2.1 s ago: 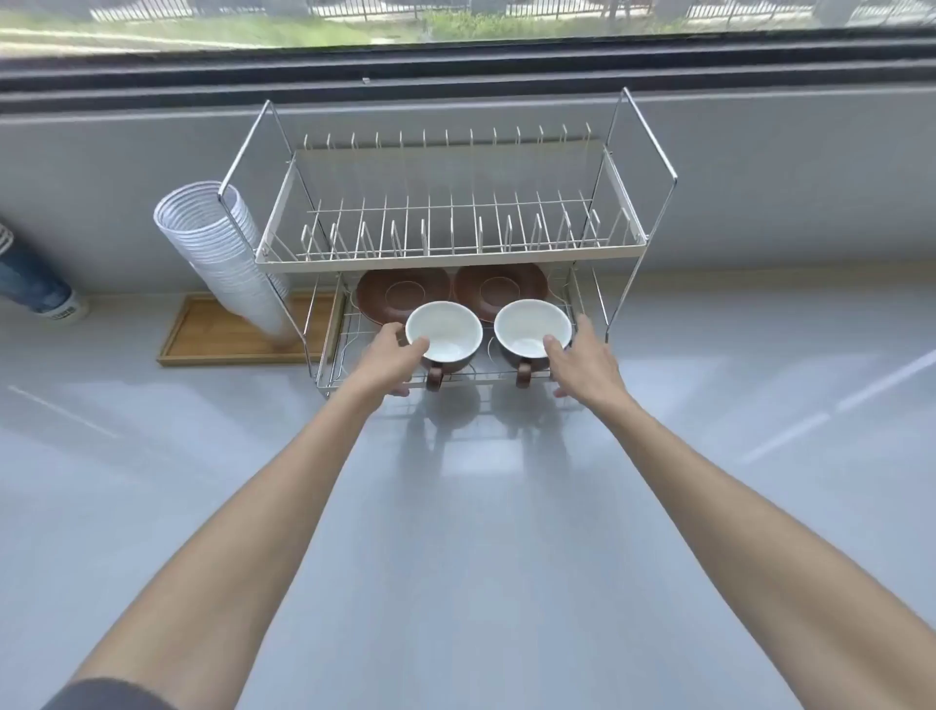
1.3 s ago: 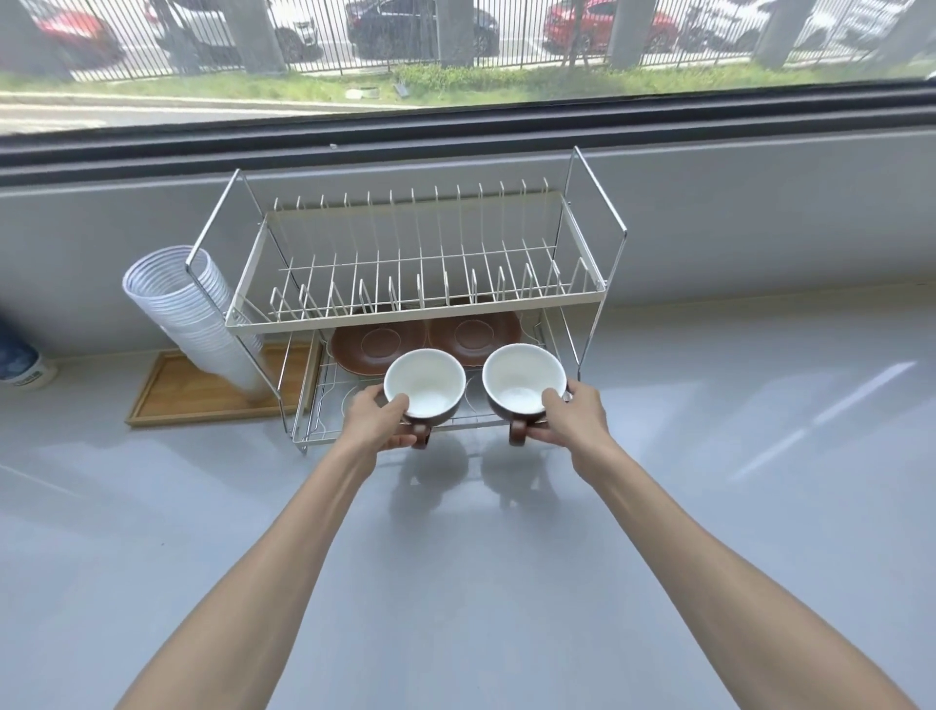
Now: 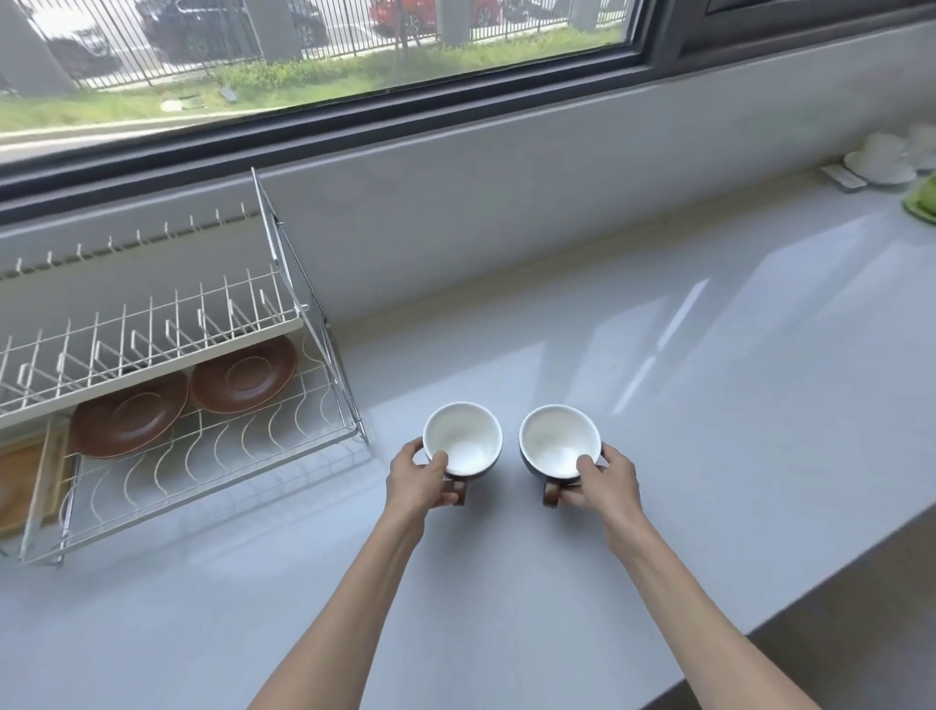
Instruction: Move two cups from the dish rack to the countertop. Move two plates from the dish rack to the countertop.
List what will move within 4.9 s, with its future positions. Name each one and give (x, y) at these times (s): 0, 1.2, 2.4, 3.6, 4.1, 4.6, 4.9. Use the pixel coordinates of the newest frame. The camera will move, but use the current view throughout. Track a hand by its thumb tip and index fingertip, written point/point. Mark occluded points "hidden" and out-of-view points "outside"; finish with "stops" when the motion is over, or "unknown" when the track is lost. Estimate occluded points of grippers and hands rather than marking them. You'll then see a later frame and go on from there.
brown saucer: (244, 373) (244, 373) (244, 373) (235, 372) (237, 381) (246, 416) (235, 428)
left hand: (439, 465)/(433, 444) (437, 460)/(427, 440) (175, 488)/(156, 458) (211, 400)/(192, 389) (211, 403)/(214, 405) (204, 430)/(191, 426) (189, 438)/(178, 433)
right hand: (588, 468)/(579, 446) (565, 455)/(574, 449) (238, 461)/(247, 425) (277, 361)/(271, 343) (259, 343)/(261, 381) (286, 383)/(298, 385) (273, 405)/(286, 408)

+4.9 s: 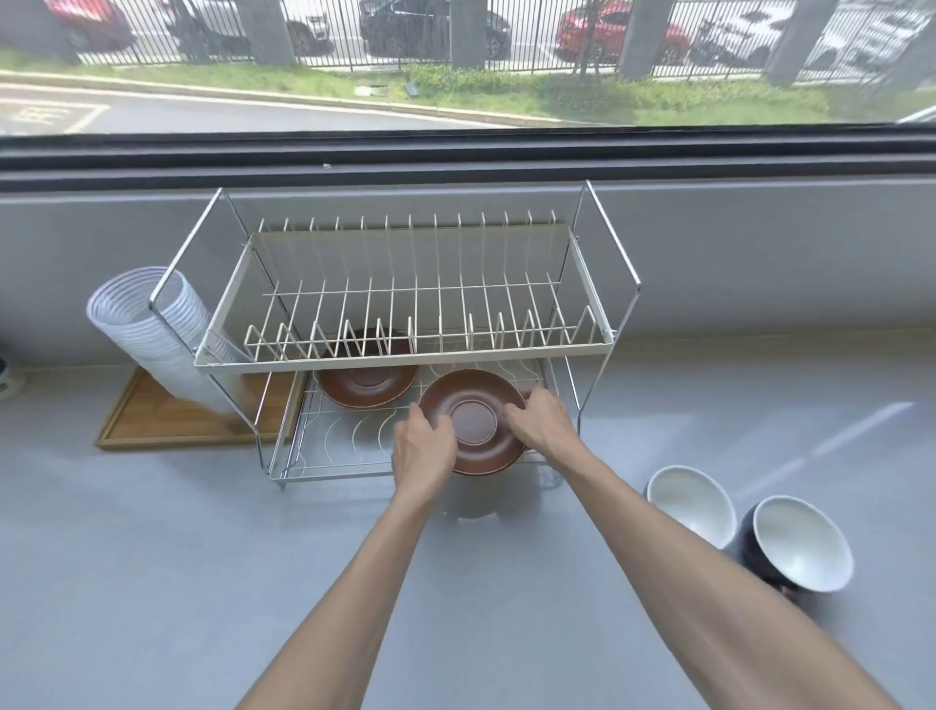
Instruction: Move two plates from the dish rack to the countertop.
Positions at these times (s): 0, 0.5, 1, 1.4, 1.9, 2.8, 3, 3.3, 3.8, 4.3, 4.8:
brown saucer: (472, 422) (500, 504) (563, 625) (701, 692) outside outside outside (771, 708) stops
left hand: (438, 419)/(416, 407) (462, 497)/(449, 477) (530, 620)/(492, 567) (680, 674)/(623, 607) (782, 707)/(709, 624) outside/(725, 644) outside/(730, 654) outside/(723, 672) (633, 701)/(616, 637) (386, 579)/(382, 526) (322, 506)/(324, 471)
right hand: (510, 410)/(509, 414) (550, 503)/(546, 494) (626, 636)/(620, 609) outside/(764, 687) outside/(834, 706) outside outside outside (667, 685)/(673, 647) (474, 582)/(487, 543) (411, 500)/(423, 468)

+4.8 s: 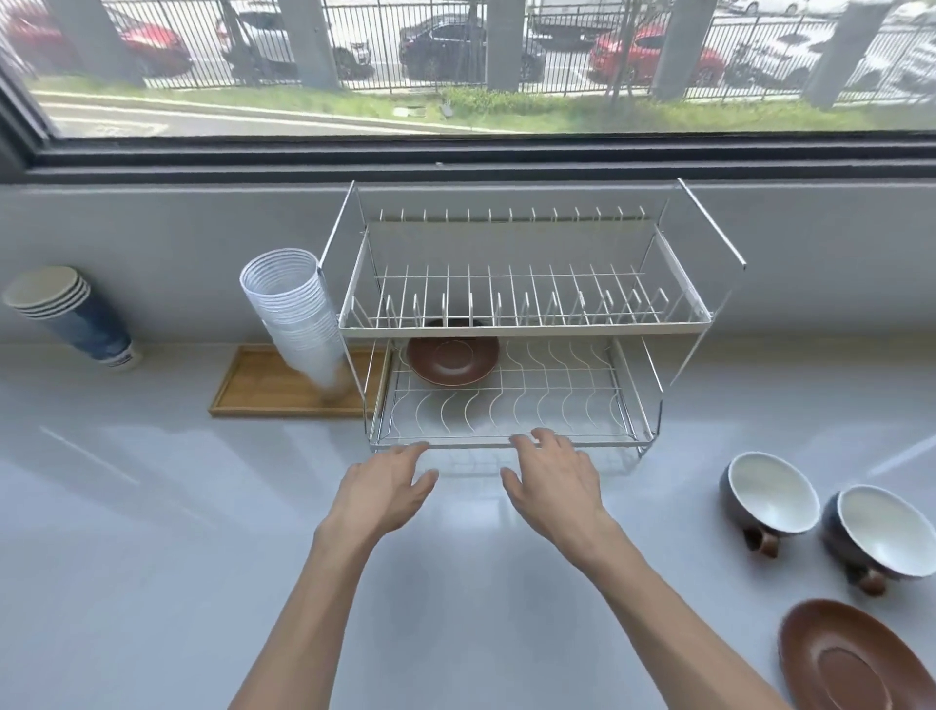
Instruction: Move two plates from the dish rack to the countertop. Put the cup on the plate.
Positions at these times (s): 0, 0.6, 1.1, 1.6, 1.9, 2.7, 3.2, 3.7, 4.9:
brown saucer: (452, 354) (452, 354) (451, 351) (466, 372) (485, 394) (620, 573) (688, 629) (690, 614) (688, 611)
left hand: (431, 463)/(426, 436) (430, 368)/(414, 347) (442, 342)/(416, 332) (460, 342)/(424, 336) (478, 366)/(445, 347) (617, 533)/(598, 508) (699, 595)/(671, 571) (695, 576)/(674, 559) (756, 560)/(727, 526)
right hand: (511, 463)/(516, 438) (478, 382)/(492, 355) (461, 353)/(491, 325) (477, 365)/(507, 356) (507, 389)/(521, 382) (669, 587)/(667, 569) (736, 638)/(736, 613) (731, 626)/(737, 604) (796, 602)/(793, 578)

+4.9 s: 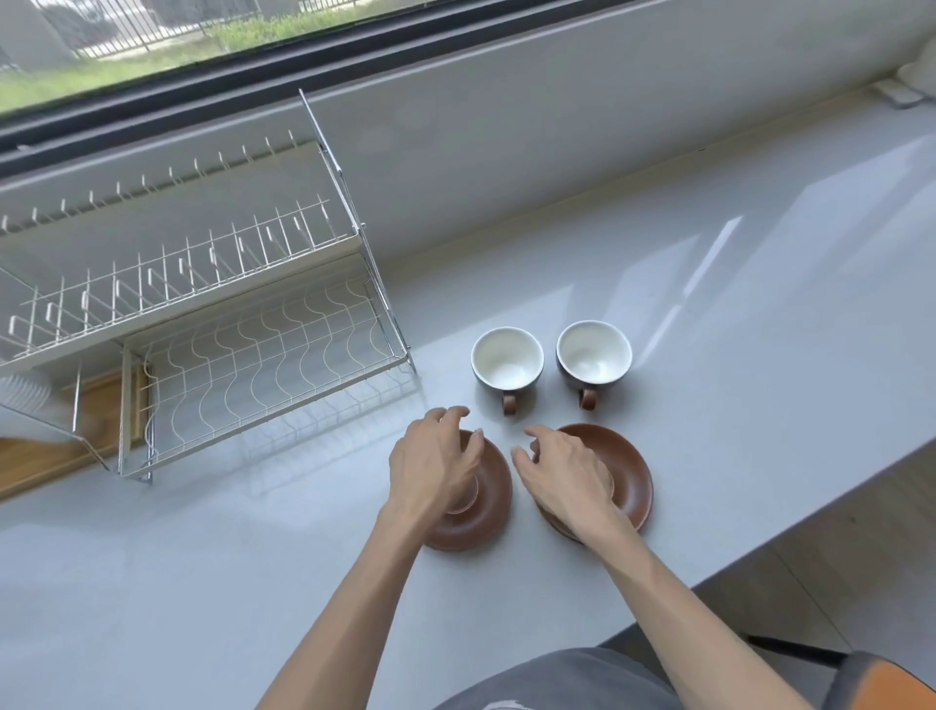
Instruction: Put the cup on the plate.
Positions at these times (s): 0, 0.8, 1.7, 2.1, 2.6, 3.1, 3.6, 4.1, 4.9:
brown cup with white interior: (592, 356) (592, 357) (603, 357) (610, 419) (599, 474) stops
left hand: (475, 425)/(462, 405) (586, 351)/(573, 350) (586, 345)/(570, 335) (585, 408)/(583, 405) (563, 467)/(563, 461) (561, 470)/(563, 461) (538, 449)/(537, 440) (473, 377)/(458, 363) (472, 366)/(476, 350)
right hand: (518, 443)/(528, 423) (638, 352)/(645, 341) (654, 368)/(632, 358) (663, 432)/(637, 422) (650, 487)/(623, 478) (649, 483)/(629, 462) (627, 411)/(631, 405) (550, 355)/(557, 343) (544, 360)/(534, 348)

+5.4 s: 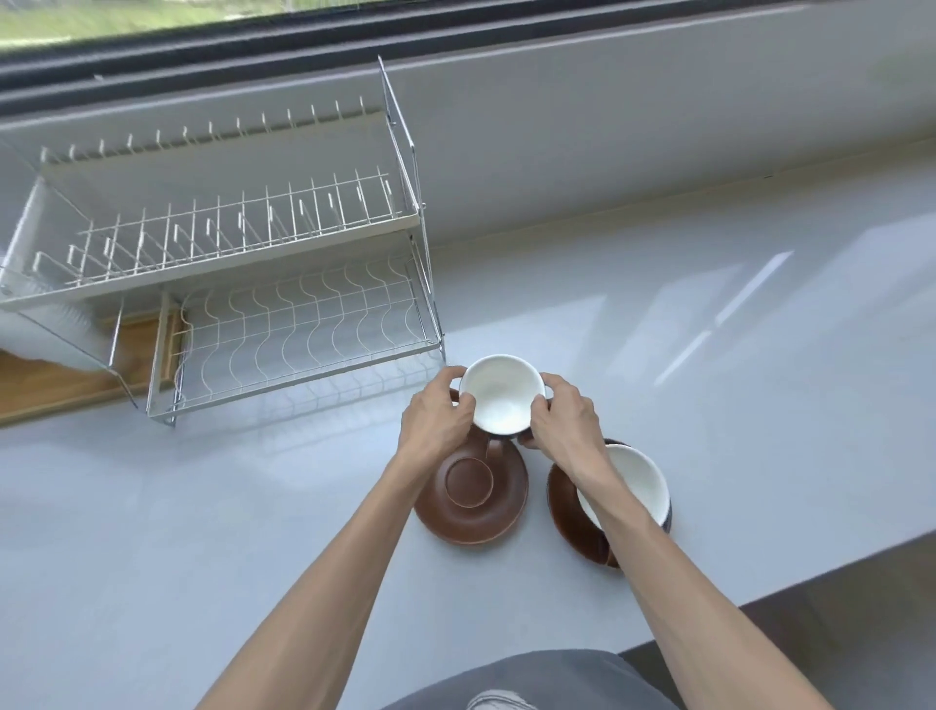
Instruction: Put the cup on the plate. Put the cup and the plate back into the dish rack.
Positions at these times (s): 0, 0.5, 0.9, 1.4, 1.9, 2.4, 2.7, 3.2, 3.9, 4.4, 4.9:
brown cup with white interior: (500, 397) (472, 471) (467, 482) (466, 474) (468, 475) (454, 474) (421, 451) (360, 370) (343, 283) (349, 274) (341, 272)
brown saucer: (471, 485) (471, 485) (471, 485) (471, 485) (468, 485) (458, 485) (426, 464) (370, 390) (350, 303) (356, 293) (349, 289)
left hand: (467, 398)/(471, 376) (437, 474)/(443, 448) (437, 487)/(441, 461) (436, 477)/(437, 452) (428, 454)/(425, 447) (420, 452)/(427, 450) (386, 444)/(386, 431) (321, 368)/(320, 354) (305, 286)/(311, 294) (314, 272)/(322, 266) (313, 289)/(318, 285)
right hand: (545, 402)/(532, 383) (514, 476)/(500, 456) (513, 483)/(503, 460) (508, 474)/(497, 453) (507, 459)/(501, 466) (493, 450)/(487, 472) (456, 426)/(449, 436) (398, 337)/(400, 364) (371, 261)/(369, 279) (372, 244)/(376, 255) (368, 272)/(375, 286)

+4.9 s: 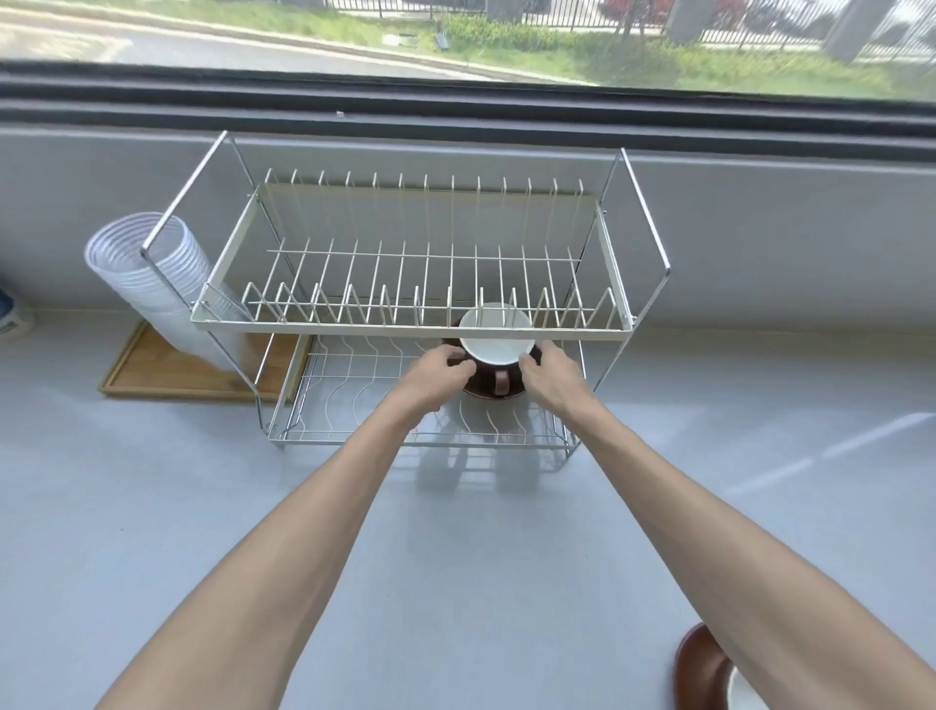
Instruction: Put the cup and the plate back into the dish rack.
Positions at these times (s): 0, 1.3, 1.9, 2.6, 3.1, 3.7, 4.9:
brown cup with white interior: (746, 694) (746, 694) outside (707, 669) (548, 581) (415, 447) (369, 349)
brown saucer: (711, 673) (711, 673) (710, 683) (658, 636) (536, 566) (431, 457) (392, 377)
left hand: (470, 361)/(469, 351) (730, 680)/(714, 600) (753, 690)/(717, 640) (686, 637)/(666, 615) (517, 551)/(517, 536) (370, 400)/(386, 423) (341, 311)/(334, 321)
right hand: (529, 355)/(526, 367) outside/(827, 660) outside/(814, 695) (774, 657)/(755, 685) (604, 551)/(591, 583) (465, 408)/(457, 450) (396, 319)/(400, 349)

